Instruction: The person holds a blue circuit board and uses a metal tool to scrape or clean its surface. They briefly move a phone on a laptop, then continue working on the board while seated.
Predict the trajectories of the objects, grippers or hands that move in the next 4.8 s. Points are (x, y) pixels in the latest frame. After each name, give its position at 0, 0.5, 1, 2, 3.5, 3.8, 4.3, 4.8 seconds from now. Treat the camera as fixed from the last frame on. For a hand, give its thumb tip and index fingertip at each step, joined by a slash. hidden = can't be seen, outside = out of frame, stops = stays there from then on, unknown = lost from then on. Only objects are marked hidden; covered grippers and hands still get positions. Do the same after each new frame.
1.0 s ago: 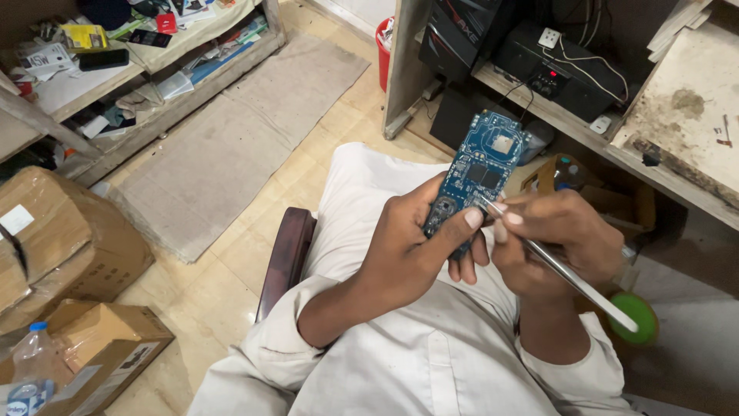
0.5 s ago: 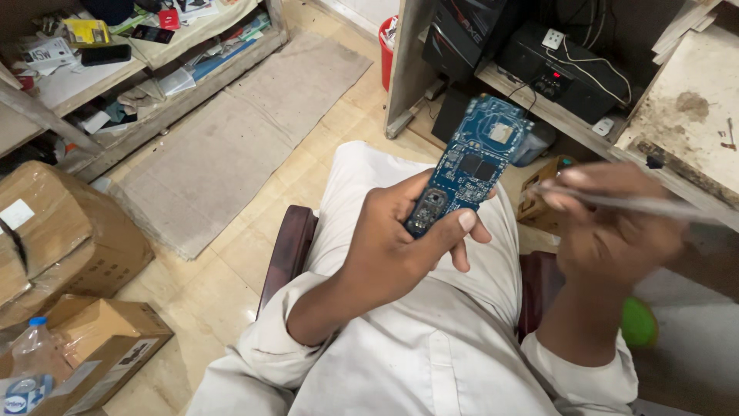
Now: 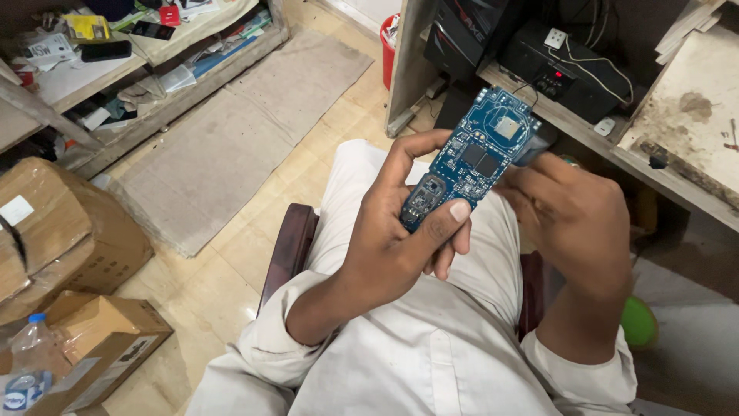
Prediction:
blue circuit board: (471, 162) (474, 165) (490, 185) (483, 189) (486, 186) (486, 183) (480, 187) (479, 188)
long metal scraping tool: (642, 219) (652, 236) (664, 256) (605, 290) (617, 194) (603, 202) (526, 221) (602, 202)
left hand: (464, 203)/(455, 143) (464, 209)/(463, 158) (478, 228)/(481, 175) (470, 219)/(470, 211) (429, 171)/(483, 169) (445, 199)/(482, 171) (449, 207)/(481, 176) (449, 208)/(478, 186)
right hand: (497, 195)/(499, 177) (494, 192)/(496, 173) (644, 248)/(691, 226) (530, 242)/(543, 234) (535, 197)/(540, 186) (522, 206)/(523, 194) (485, 221)/(487, 202) (537, 220)/(545, 203)

